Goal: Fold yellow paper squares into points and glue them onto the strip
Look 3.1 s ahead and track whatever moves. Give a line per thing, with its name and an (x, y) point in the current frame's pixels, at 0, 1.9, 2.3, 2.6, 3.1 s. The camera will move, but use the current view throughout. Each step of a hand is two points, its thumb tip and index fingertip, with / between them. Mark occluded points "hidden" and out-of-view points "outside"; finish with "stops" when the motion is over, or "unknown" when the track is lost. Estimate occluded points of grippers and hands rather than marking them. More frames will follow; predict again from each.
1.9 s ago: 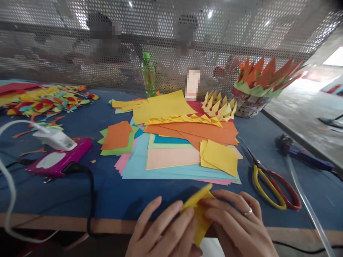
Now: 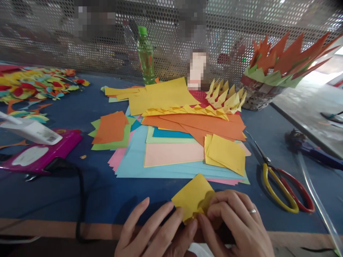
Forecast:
right hand: (205, 214)/(213, 223) (227, 223)/(215, 208) (226, 222)/(210, 207) (215, 222)/(209, 211) (212, 221)/(206, 214)

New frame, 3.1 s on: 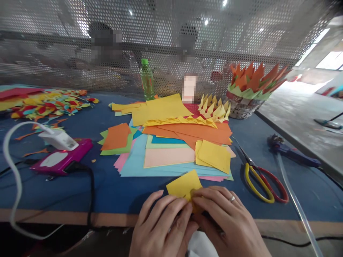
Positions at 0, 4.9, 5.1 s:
yellow paper square: (186, 191) (201, 186) (203, 186)
right hand: (199, 209)/(194, 203) (232, 192)/(216, 177) (229, 190)/(208, 173)

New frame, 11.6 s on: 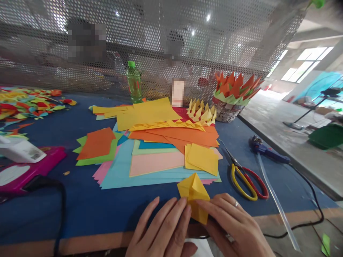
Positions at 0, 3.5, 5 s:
right hand: (211, 218)/(197, 207) (207, 198)/(198, 196) (204, 207)/(195, 205)

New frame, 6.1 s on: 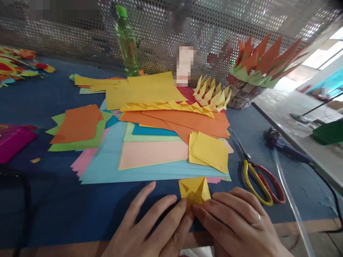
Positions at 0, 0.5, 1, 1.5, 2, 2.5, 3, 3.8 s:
yellow paper square: (195, 194) (194, 196) (197, 197) (195, 206) (188, 206) (189, 205) (190, 203) (190, 201)
left hand: (186, 233)/(191, 217) (175, 226)/(189, 218) (178, 232)/(190, 221) outside/(206, 219) outside/(185, 227) (167, 254)/(185, 227) outside/(194, 227) (191, 254)/(193, 226)
right hand: (216, 217)/(197, 211) (216, 215)/(202, 207) (224, 198)/(197, 194) (213, 202)/(208, 208) (205, 215)/(195, 218) (210, 222)/(198, 227) (211, 231)/(200, 224) (209, 224)/(200, 225)

